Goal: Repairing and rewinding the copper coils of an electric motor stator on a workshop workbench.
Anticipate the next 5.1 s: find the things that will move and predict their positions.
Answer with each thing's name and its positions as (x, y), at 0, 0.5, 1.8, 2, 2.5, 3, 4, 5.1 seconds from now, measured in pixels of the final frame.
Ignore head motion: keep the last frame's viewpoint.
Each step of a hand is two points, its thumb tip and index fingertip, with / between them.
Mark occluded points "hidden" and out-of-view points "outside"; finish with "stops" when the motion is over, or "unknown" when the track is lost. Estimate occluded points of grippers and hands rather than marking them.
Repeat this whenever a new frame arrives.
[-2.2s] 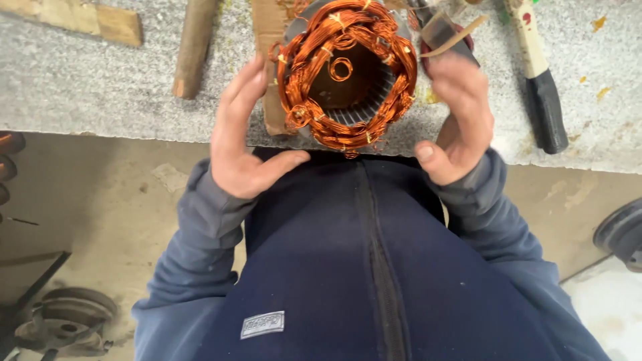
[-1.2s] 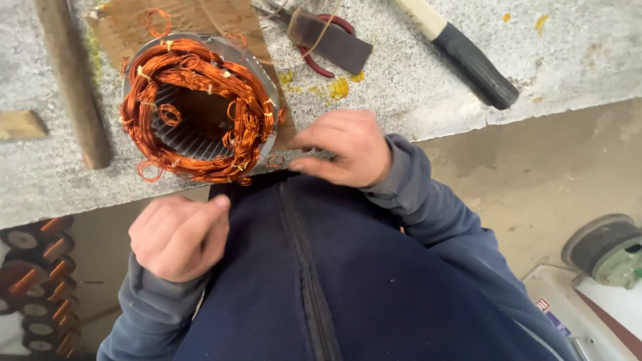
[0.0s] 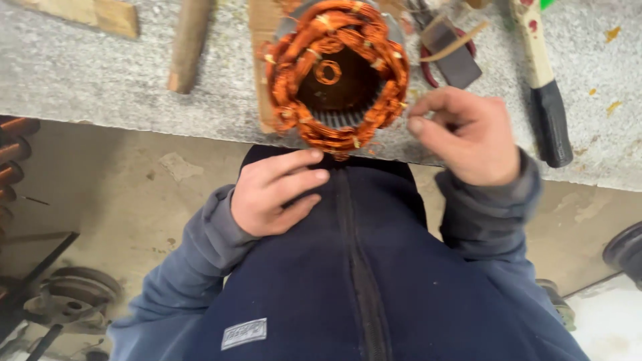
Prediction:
copper-wound motor stator: (337, 76) (337, 76) (309, 67) (315, 60) (304, 59) (304, 60) (302, 57) (300, 117)
left hand: (307, 190)/(312, 170) (241, 139)/(234, 111) (249, 75)/(249, 44) (250, 70)/(253, 51) (234, 64)/(230, 34) (225, 78)/(224, 34) (236, 121)/(244, 65) (257, 118)/(278, 4)
right hand: (423, 121)/(423, 112) (596, 107)/(589, 104) (402, 85)/(415, 62) (400, 83)/(413, 68) (393, 92)/(406, 79) (401, 97)/(412, 81) (391, 88)/(403, 81) (393, 60)/(403, 48)

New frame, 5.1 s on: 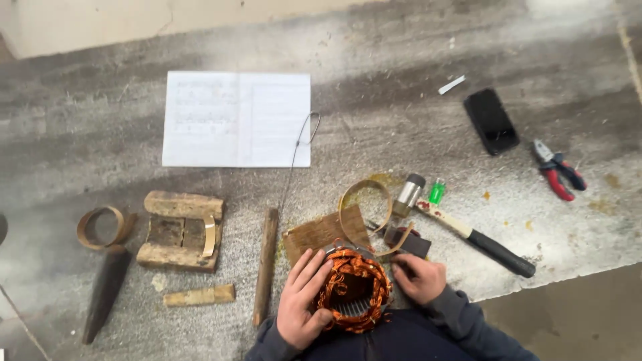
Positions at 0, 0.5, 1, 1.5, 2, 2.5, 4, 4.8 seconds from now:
copper-wound motor stator: (353, 288) (355, 286) (366, 289) (356, 276) (351, 281) (349, 283) (352, 275) (369, 285)
left hand: (334, 310)/(328, 260) (333, 303)/(334, 256) (350, 295)/(350, 254) (332, 279)/(340, 250) (330, 289)/(339, 261) (324, 283)/(337, 268) (329, 275)/(329, 260) (314, 296)/(316, 266)
right hand: (395, 265)/(396, 257) (397, 270)/(396, 262) (390, 288)/(378, 254) (393, 286)/(373, 253) (399, 302)/(377, 273) (395, 298)/(373, 276) (371, 285)/(357, 254) (390, 267)/(379, 251)

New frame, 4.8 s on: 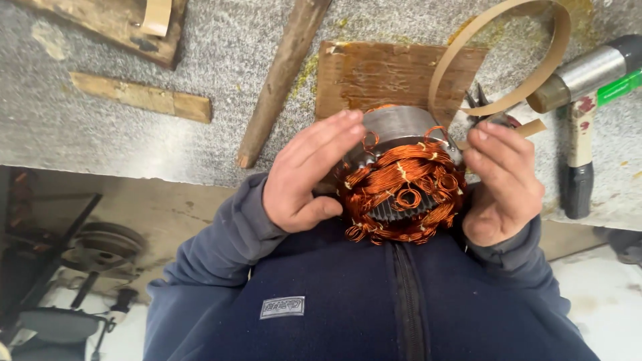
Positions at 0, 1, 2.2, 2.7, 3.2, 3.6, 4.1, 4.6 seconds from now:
left hand: (341, 215)/(357, 132) (337, 245)/(343, 160) (364, 233)/(357, 220) (356, 231)/(352, 222) (353, 230)/(352, 221) (356, 225)/(359, 214) (370, 197)/(376, 189) (365, 186)/(369, 183)
right hand: (483, 229)/(472, 153) (526, 257)/(505, 173) (500, 210)/(503, 205) (556, 234)/(567, 224) (560, 224)/(572, 230) (546, 220)/(558, 241) (540, 244)/(557, 259) (511, 258)/(497, 255)

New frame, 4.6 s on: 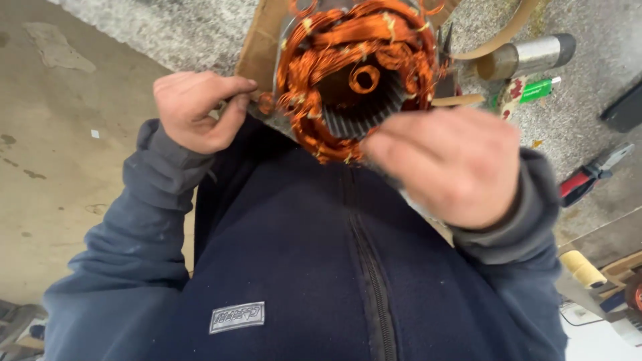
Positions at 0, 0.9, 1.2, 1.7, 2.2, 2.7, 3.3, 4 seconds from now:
left hand: (241, 92)/(246, 85) (306, 169)/(304, 156) (294, 145)/(291, 151) (215, 86)/(224, 71) (193, 70)/(208, 63) (198, 3)/(217, 0) outside (273, 7)/outside
right hand: (380, 151)/(369, 141) (356, 154)/(370, 148) (333, 138)/(341, 144) (272, 154)/(277, 149) (271, 133)/(272, 127) (268, 128)/(273, 102) (285, 137)/(283, 108) (415, 4)/outside

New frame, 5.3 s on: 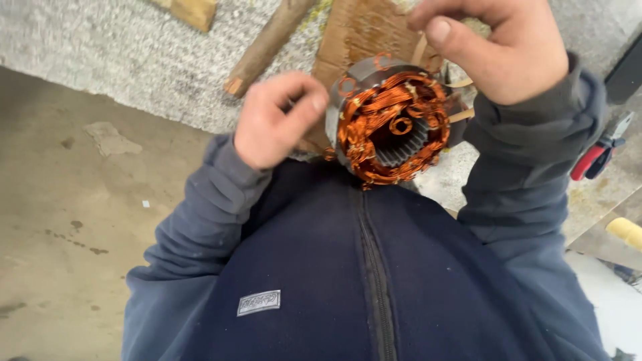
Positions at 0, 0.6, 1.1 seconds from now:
left hand: (325, 104)/(326, 103) (375, 59)/(371, 60) (399, 61)/(403, 47)
right hand: (427, 34)/(417, 29) (445, 64)/(435, 64) (463, 97)/(452, 87)

